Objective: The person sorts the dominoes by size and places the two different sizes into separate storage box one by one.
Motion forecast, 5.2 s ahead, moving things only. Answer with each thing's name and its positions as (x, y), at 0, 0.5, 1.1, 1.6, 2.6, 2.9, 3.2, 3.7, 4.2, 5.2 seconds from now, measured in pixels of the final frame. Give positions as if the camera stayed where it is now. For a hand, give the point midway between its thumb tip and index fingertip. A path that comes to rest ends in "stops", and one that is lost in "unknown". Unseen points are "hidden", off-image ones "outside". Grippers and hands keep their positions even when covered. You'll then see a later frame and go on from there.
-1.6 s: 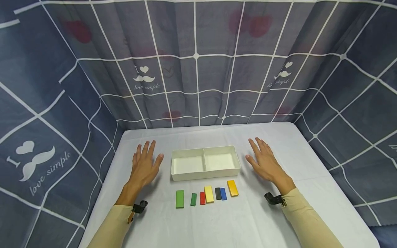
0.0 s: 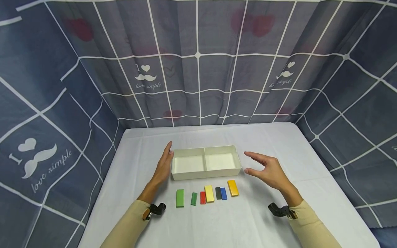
large orange-yellow domino: (233, 188) (233, 188) (233, 188) (233, 188) (232, 188) (232, 188) (232, 187) (233, 186) (233, 185) (234, 176)
left hand: (169, 147) (171, 150) (173, 153) stops
right hand: (245, 163) (243, 172) (239, 180) (236, 185) (233, 189) (233, 189) (233, 189) (233, 188) (233, 187) (236, 177)

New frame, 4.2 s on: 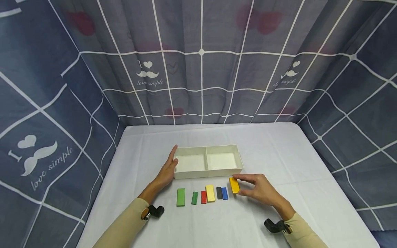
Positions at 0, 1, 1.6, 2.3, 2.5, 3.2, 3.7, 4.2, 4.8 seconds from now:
large orange-yellow domino: (234, 185) (237, 176) (233, 161) (225, 158) (223, 157) (217, 159) (214, 160) (211, 162) (210, 162)
right hand: (235, 187) (238, 178) (234, 163) (226, 159) (224, 159) (217, 160) (212, 161) (210, 161) (208, 163)

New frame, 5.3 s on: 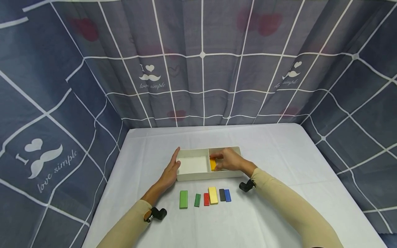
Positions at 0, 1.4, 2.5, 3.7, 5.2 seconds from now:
right hand: (211, 165) (217, 160) (226, 168) (222, 186) (212, 197)

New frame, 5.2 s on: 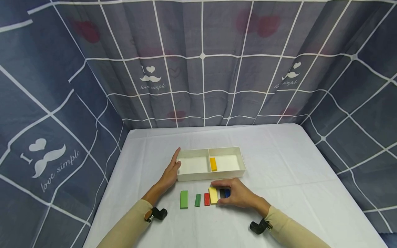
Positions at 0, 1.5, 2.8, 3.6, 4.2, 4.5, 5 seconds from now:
large pale yellow domino: (213, 195) (214, 194) (222, 177) (226, 162) (225, 161) stops
right hand: (213, 196) (213, 196) (222, 179) (227, 164) (224, 162) stops

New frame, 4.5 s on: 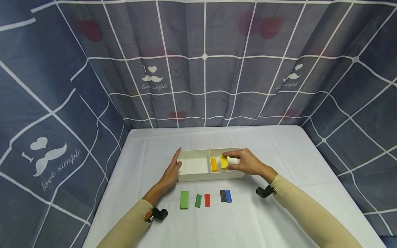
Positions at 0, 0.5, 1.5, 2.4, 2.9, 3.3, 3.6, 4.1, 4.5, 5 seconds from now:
right hand: (224, 162) (222, 163) (219, 164) (218, 166) (217, 166) (218, 163) (219, 161) (218, 161) (215, 163) (208, 168)

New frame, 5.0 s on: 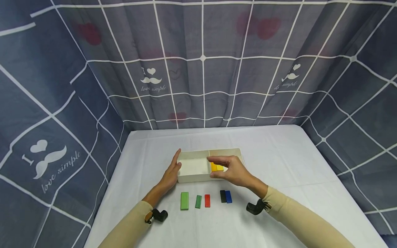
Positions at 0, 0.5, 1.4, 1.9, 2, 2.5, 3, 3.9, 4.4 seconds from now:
large light green domino: (184, 200) (184, 200) (184, 200) (184, 200) (184, 200) (184, 200) (185, 200) (186, 196) (191, 187)
right hand: (207, 169) (200, 178) (189, 195) (185, 201) (184, 201) (183, 203) (183, 201) (186, 195) (191, 188)

